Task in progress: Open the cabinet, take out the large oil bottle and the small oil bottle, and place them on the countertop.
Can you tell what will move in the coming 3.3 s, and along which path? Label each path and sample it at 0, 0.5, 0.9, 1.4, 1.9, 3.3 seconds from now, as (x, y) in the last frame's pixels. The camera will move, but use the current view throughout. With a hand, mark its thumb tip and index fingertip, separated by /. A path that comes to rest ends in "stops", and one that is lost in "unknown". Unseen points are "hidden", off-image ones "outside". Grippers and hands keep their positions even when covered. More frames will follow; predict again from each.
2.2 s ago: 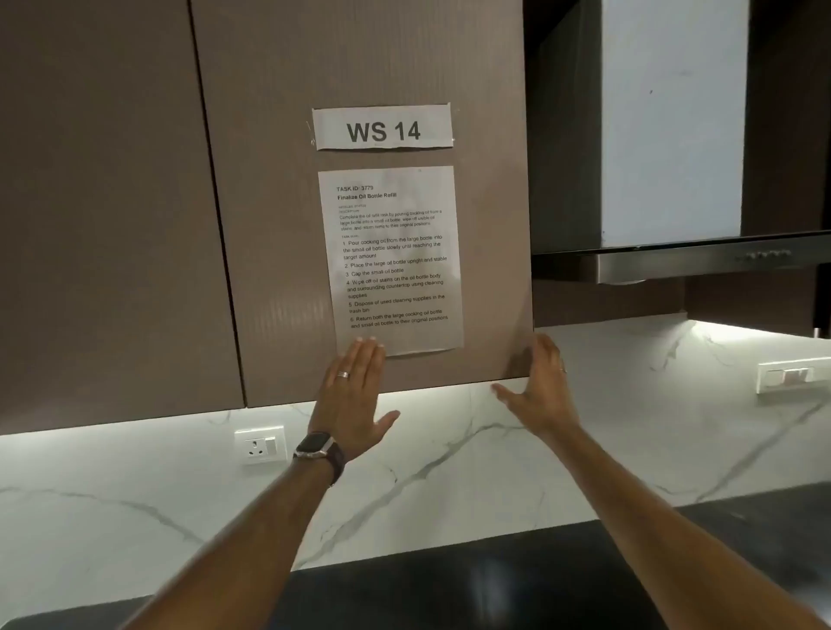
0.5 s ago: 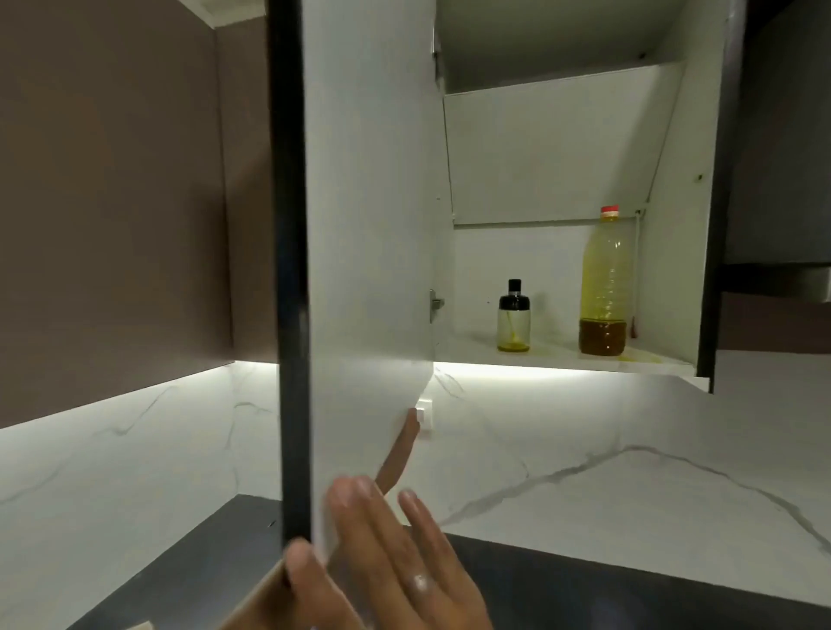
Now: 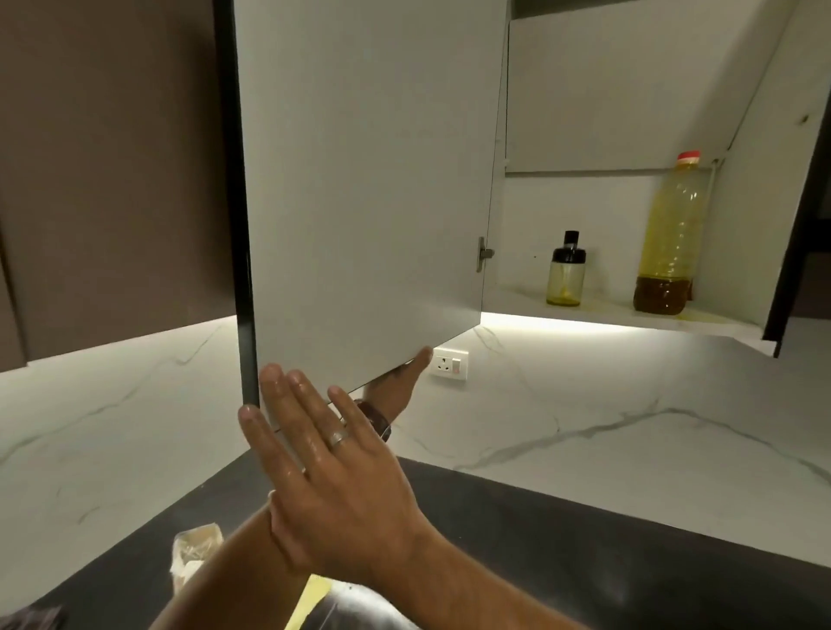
brown cabinet door with paper notices: (364, 182) (357, 202) stops
large clear plastic oil bottle: (671, 239) (671, 239) (671, 239) (673, 239) (714, 279) outside
small glass oil bottle with black collar: (566, 277) (566, 277) (566, 277) (571, 275) (594, 318) (540, 622)
red bottle cap: (688, 156) (688, 156) (688, 156) (691, 157) (746, 176) (647, 569)
black bottle cap: (571, 239) (571, 239) (571, 239) (572, 237) (593, 271) (541, 609)
right hand: (279, 493)/(263, 396) (567, 391)/(596, 328) (648, 288)/(709, 254) (639, 271)/(683, 260) (667, 339)/(702, 313) outside

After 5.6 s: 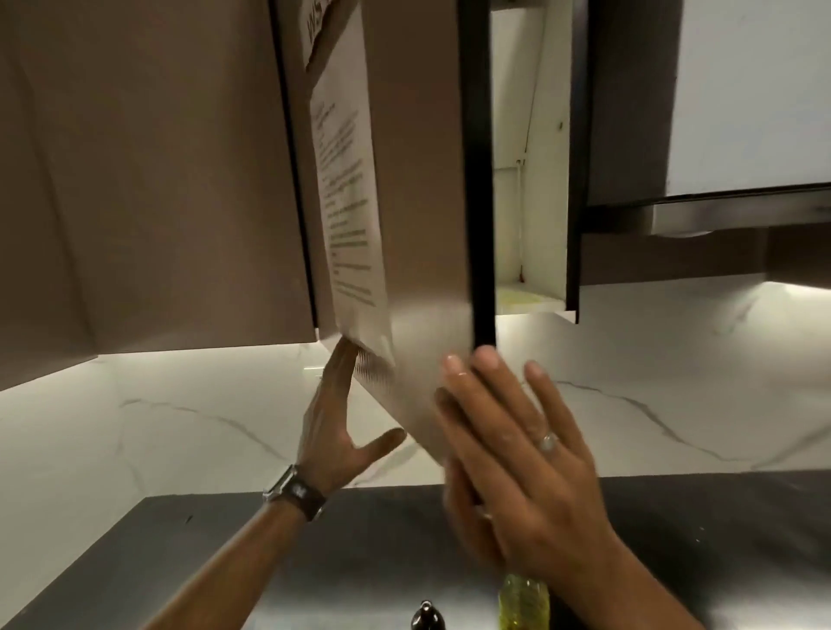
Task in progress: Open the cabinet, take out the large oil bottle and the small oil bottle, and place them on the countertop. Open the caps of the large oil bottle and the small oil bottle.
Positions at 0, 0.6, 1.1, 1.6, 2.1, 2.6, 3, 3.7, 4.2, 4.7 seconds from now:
brown cabinet door with paper notices: (396, 208) (450, 191) (436, 210) (436, 314) stops
large clear plastic oil bottle: (523, 604) (523, 604) (523, 604) (523, 604) (523, 604) (520, 590) (522, 589) (520, 585) (520, 587) (521, 592)
red bottle cap: hidden (522, 546) (522, 546) (522, 546) (522, 546) (519, 542) (522, 542) (523, 543) (579, 550) outside
left hand: (408, 415)/(351, 334) (459, 371)/(416, 314) (437, 363)/(404, 318) (421, 382)/(382, 345) (533, 610)/(493, 563) (548, 584)/(513, 551) (543, 586)/(512, 549) (541, 583)/(514, 544) (538, 585)/(508, 547) (540, 587)/(506, 545)
right hand: (450, 441)/(439, 381) (565, 360)/(585, 299) (540, 359)/(557, 313) (542, 372)/(559, 331) (516, 528)/(558, 562) (496, 531)/(535, 556) (510, 547)/(510, 529) (520, 552)/(505, 544) (578, 570)/(571, 546) outside

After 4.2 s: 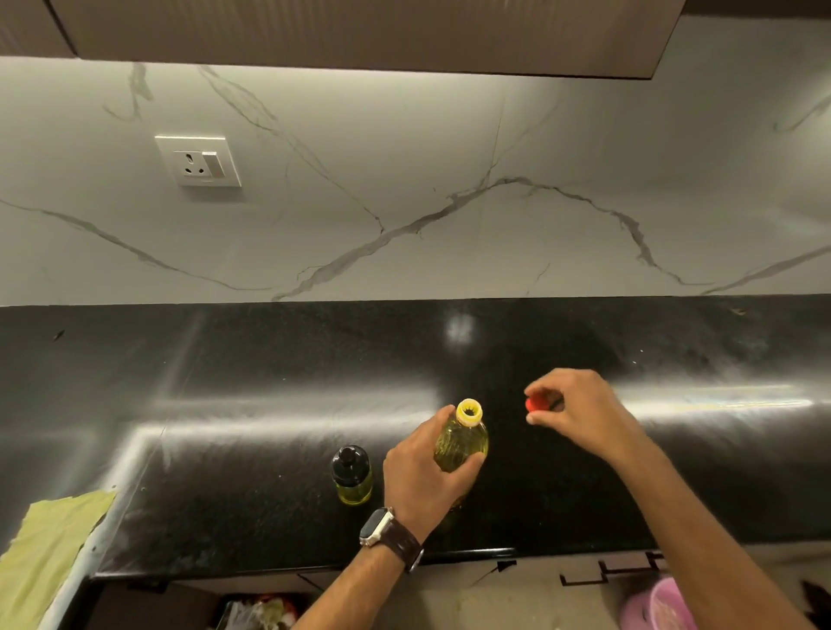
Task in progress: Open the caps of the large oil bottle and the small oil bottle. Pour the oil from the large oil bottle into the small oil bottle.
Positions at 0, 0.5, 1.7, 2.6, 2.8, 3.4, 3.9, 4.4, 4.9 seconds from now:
large clear plastic oil bottle: (460, 448) (463, 452) (456, 456) (456, 456) (456, 456) (456, 456) (452, 432) (458, 446) (453, 448)
red bottle cap: (536, 404) (567, 482) stops
black bottle cap: (349, 460) (349, 460) (345, 459) (516, 518) (530, 491) (530, 492) (530, 492) hidden hidden
left hand: (484, 453)/(451, 403) (486, 455)/(450, 402) (362, 483)/(337, 449) (371, 487)/(344, 451) (372, 489)/(345, 451) (372, 490)/(345, 453) (373, 487)/(347, 453) stops
right hand: (529, 424)/(526, 397) (557, 491)/(562, 487) (332, 461)/(349, 428) (504, 516)/(517, 501) (521, 492)/(537, 474) (440, 505)/(483, 444) (430, 466)/(454, 415) (462, 483)/(462, 415) (454, 488)/(444, 421)

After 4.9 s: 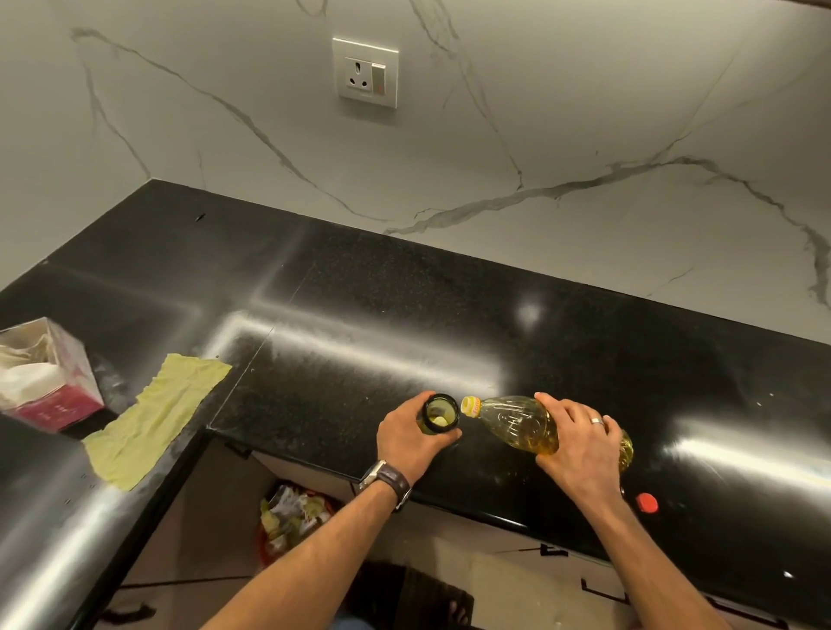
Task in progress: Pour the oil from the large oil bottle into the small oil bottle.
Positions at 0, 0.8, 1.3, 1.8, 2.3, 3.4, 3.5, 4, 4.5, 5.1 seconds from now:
right hand: (535, 465)/(543, 399) (538, 463)/(542, 397) (540, 454)/(543, 395) (542, 450)/(544, 391) (544, 449)/(545, 390) (547, 447)/(546, 387) stops

